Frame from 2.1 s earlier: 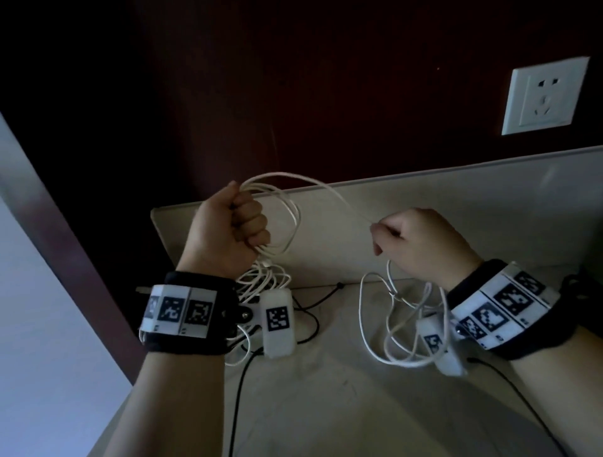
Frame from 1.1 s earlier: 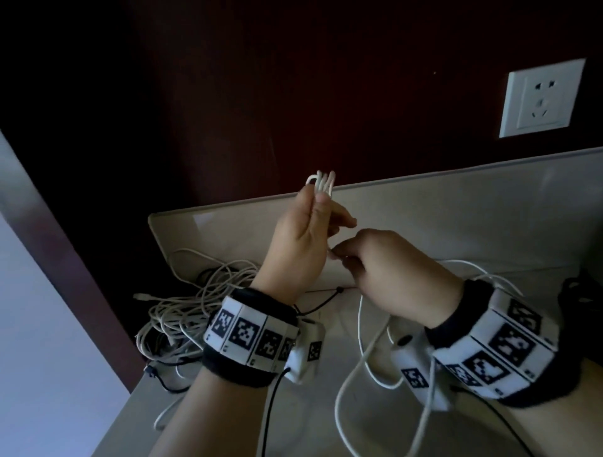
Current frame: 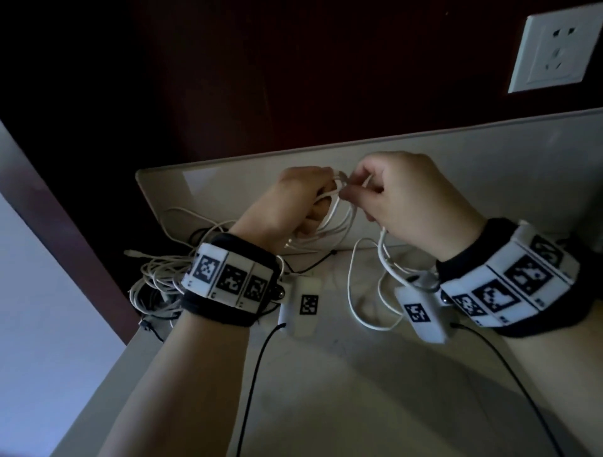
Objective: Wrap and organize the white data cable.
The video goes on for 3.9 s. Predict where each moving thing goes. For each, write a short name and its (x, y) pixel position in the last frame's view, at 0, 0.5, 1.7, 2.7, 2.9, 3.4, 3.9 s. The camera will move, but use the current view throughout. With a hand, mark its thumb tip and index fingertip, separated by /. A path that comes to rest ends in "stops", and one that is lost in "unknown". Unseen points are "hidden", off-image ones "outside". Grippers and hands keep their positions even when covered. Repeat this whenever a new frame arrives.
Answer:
white data cable: (334, 212) (300, 195) (327, 213) (340, 177) (348, 168) (298, 170) (335, 204)
left hand: (328, 173)/(323, 194) (300, 175)/(302, 179) (310, 156)/(311, 192) (329, 159)/(341, 178) (333, 161)/(343, 180) (279, 163)/(289, 183) (318, 172)/(326, 190)
right hand: (334, 188)/(350, 197) (355, 181)/(347, 192) (340, 178)/(362, 212) (346, 239)/(369, 249) (353, 239)/(349, 248) (353, 199)/(350, 219) (335, 172)/(350, 191)

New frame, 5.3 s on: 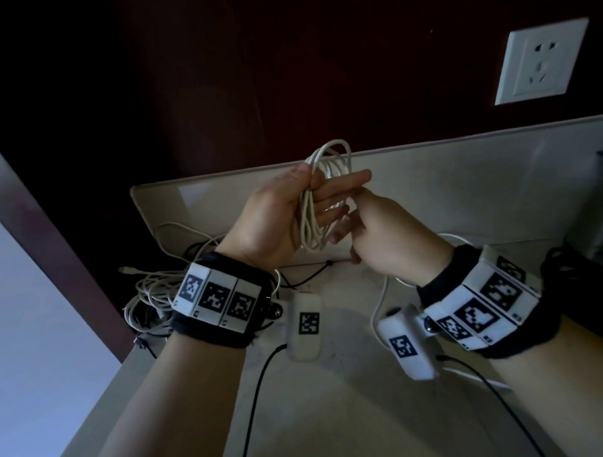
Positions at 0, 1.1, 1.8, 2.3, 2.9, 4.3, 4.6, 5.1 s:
white data cable: (320, 193) (346, 218) (337, 213) (331, 223) (335, 227) (287, 186) (299, 197) (318, 195)
left hand: (310, 164)/(321, 190) (335, 203)/(326, 218) (330, 192)/(328, 206) (315, 209)/(313, 188) (303, 206)/(312, 191) (301, 208)/(316, 175) (316, 224)/(334, 182) (331, 242)/(353, 201)
right hand: (346, 220)/(334, 206) (337, 239)/(350, 183) (337, 208)/(356, 223) (350, 223)/(347, 222) (354, 222)/(346, 207) (324, 200)/(331, 207) (353, 163)/(339, 181) (338, 178)/(346, 218)

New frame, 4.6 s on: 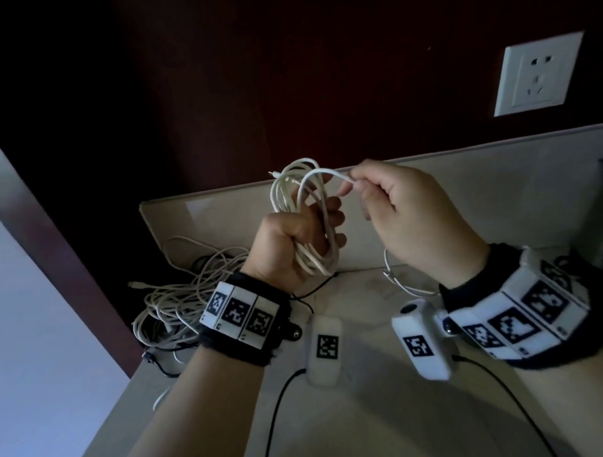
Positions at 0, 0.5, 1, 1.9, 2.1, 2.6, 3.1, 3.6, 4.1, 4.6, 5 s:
white data cable: (304, 212) (322, 210) (270, 201) (326, 228) (325, 232) (310, 215) (316, 208) (240, 195) (320, 212) (280, 207) (303, 211)
left hand: (321, 239)/(338, 196) (337, 256)/(357, 215) (298, 213)/(282, 174) (378, 269)/(386, 227) (343, 276)/(359, 262) (336, 241)/(348, 199) (347, 240)/(346, 196) (265, 203)/(255, 178) (344, 197)/(364, 220) (302, 221)/(296, 194) (324, 232)/(332, 203)
right hand: (357, 178)/(343, 196) (342, 193)/(351, 231) (337, 225)/(353, 250) (324, 251)/(365, 238) (335, 237)/(340, 222) (342, 202)/(350, 225) (337, 195)/(369, 245) (363, 226)/(361, 246) (316, 251)/(347, 216) (366, 192)/(366, 205) (342, 214)/(343, 239)

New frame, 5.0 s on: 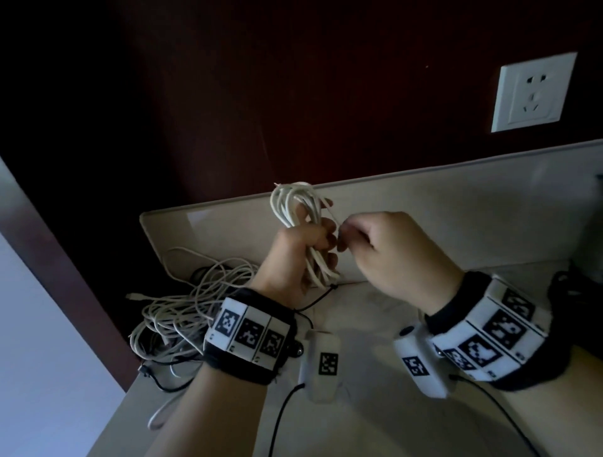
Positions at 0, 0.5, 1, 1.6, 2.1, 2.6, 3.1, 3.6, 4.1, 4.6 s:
white data cable: (303, 224) (321, 223) (247, 210) (321, 226) (307, 228) (317, 229) (323, 224) (313, 214) (321, 219) (367, 267)
left hand: (324, 246)/(331, 216) (356, 257)/(347, 244) (265, 210)/(252, 202) (342, 217)/(363, 232) (322, 257)/(345, 231) (340, 256)/(358, 231) (358, 257)/(373, 217) (347, 210)/(358, 185) (366, 218)/(365, 214) (347, 259)/(357, 262)
right hand: (342, 228)/(343, 252) (332, 230)/(364, 270) (359, 227)/(358, 252) (318, 255)/(336, 243) (347, 216)/(348, 226) (343, 211)/(346, 212) (343, 217)/(348, 220) (322, 249)/(329, 214) (335, 247)/(347, 250) (358, 262)/(379, 271)

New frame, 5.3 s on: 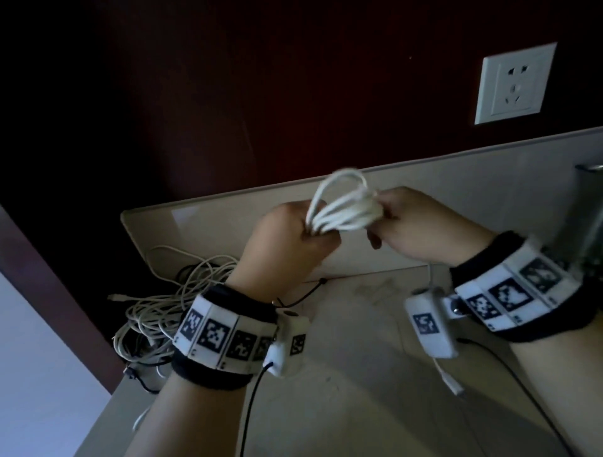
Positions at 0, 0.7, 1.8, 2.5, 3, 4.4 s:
white data cable: (341, 209) (349, 274) (346, 273) (304, 199) (313, 215) (329, 187)
left hand: (334, 231)/(331, 243) (335, 285)/(328, 276) (329, 266)/(320, 264) (323, 219)/(321, 232) (318, 228)/(302, 231) (342, 227)/(335, 204)
right hand: (349, 210)/(352, 238) (327, 233)/(334, 238) (317, 257)/(330, 251) (341, 214)/(335, 237) (317, 237)/(315, 234) (334, 183)/(348, 179)

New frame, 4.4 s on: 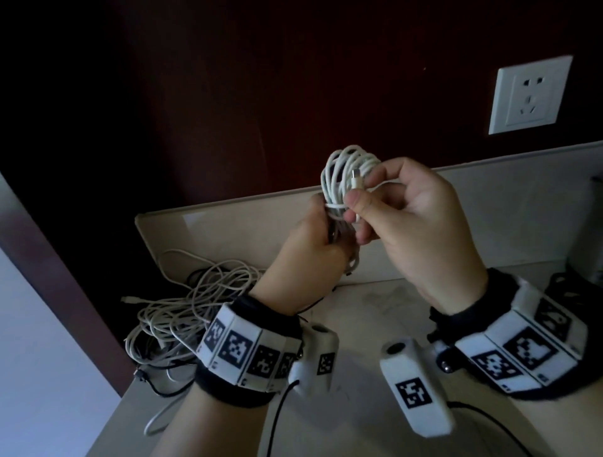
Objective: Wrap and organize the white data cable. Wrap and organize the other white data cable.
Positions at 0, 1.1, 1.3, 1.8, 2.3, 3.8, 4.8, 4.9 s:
white data cable: (343, 196) (353, 198) (354, 202) (353, 221) (341, 214) (544, 347) (452, 308) (452, 308)
left hand: (354, 236)/(348, 213) (354, 224)/(350, 203) (354, 220)/(351, 207) (342, 227)/(350, 223) (335, 208)/(344, 212) (400, 268)/(410, 246) (218, 223)/(233, 221) (218, 221)/(232, 219)
right hand: (349, 193)/(363, 189) (381, 191)/(356, 179) (373, 196)/(349, 192) (367, 206)/(342, 206) (357, 215)/(333, 176) (497, 307)/(533, 273) (252, 295)/(234, 282) (239, 299)/(219, 287)

